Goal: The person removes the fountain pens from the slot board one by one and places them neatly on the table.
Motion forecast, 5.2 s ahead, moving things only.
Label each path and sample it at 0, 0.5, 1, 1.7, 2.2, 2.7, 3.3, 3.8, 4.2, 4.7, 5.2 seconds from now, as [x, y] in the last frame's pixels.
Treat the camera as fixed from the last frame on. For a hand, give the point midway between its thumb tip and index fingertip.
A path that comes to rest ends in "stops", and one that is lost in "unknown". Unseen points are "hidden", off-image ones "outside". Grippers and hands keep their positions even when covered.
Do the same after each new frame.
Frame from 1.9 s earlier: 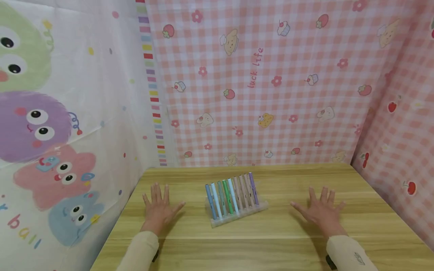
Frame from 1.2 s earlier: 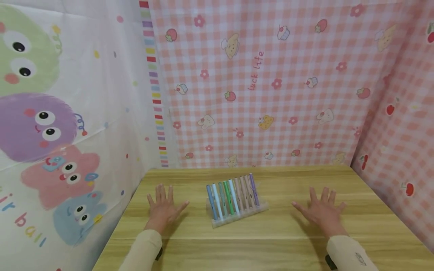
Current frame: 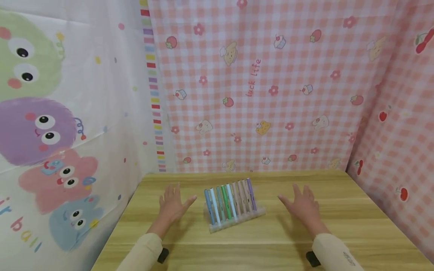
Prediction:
purple fountain pen: [252, 195] [252, 195] [252, 195] [252, 195] [252, 195] [252, 195] [251, 194] [255, 188] [269, 189] [279, 198] [281, 204]
left hand: [187, 187] [191, 187] [197, 199] [208, 218] [210, 221] stops
right hand: [283, 187] [274, 184] [267, 189] [258, 193] [256, 193] [252, 194] [250, 194] [253, 187] [265, 186] [274, 196] [275, 201]

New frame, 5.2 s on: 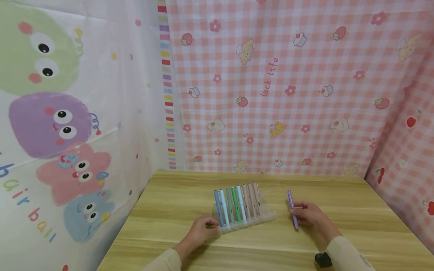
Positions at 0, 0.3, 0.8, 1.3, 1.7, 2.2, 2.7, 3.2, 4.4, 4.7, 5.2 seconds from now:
right hand: [287, 206] [286, 207] [285, 208] [286, 209] [286, 208] [287, 209] [287, 205] [284, 199] [261, 198] [257, 198] [255, 199]

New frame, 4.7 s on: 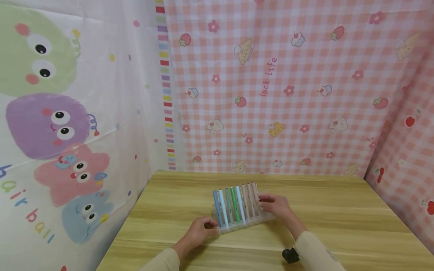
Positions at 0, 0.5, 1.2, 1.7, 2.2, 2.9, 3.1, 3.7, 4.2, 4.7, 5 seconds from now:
pale beige-pink fountain pen: [257, 198] [257, 199] [257, 199] [260, 194] [275, 196] [295, 204] [297, 207] [297, 211] [296, 212] stops
right hand: [256, 198] [254, 199] [254, 199] [256, 193] [271, 190] [291, 201] [293, 203] [293, 206] stops

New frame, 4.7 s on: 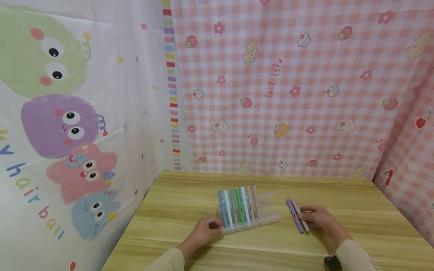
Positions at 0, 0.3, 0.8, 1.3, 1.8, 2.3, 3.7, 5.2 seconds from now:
right hand: [295, 209] [296, 209] [295, 209] [297, 208] [294, 202] [281, 197] [255, 200] [255, 194]

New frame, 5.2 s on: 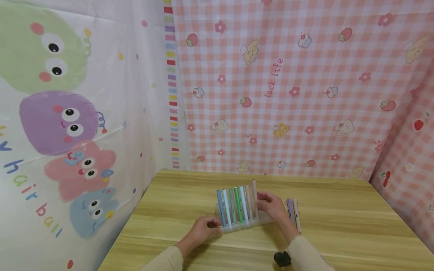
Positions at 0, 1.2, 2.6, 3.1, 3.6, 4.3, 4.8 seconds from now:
pale pink fountain pen: [256, 198] [298, 205] [307, 218] stops
right hand: [254, 194] [293, 197] [301, 209] [301, 209] [302, 207] [296, 199] [282, 194]

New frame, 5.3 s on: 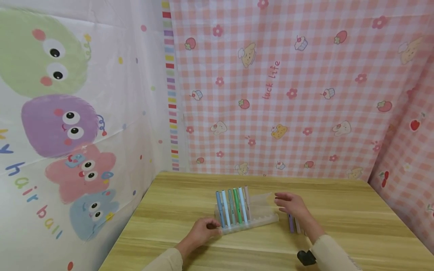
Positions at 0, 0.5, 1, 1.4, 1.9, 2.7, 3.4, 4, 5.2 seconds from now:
light pink fountain pen: [248, 203] [248, 203] [248, 203] [248, 203] [248, 203] [251, 200] [281, 200] [300, 206] [313, 219]
right hand: [272, 194] [263, 196] [255, 199] [250, 201] [246, 202] [250, 196] [277, 192] [296, 199] [307, 209]

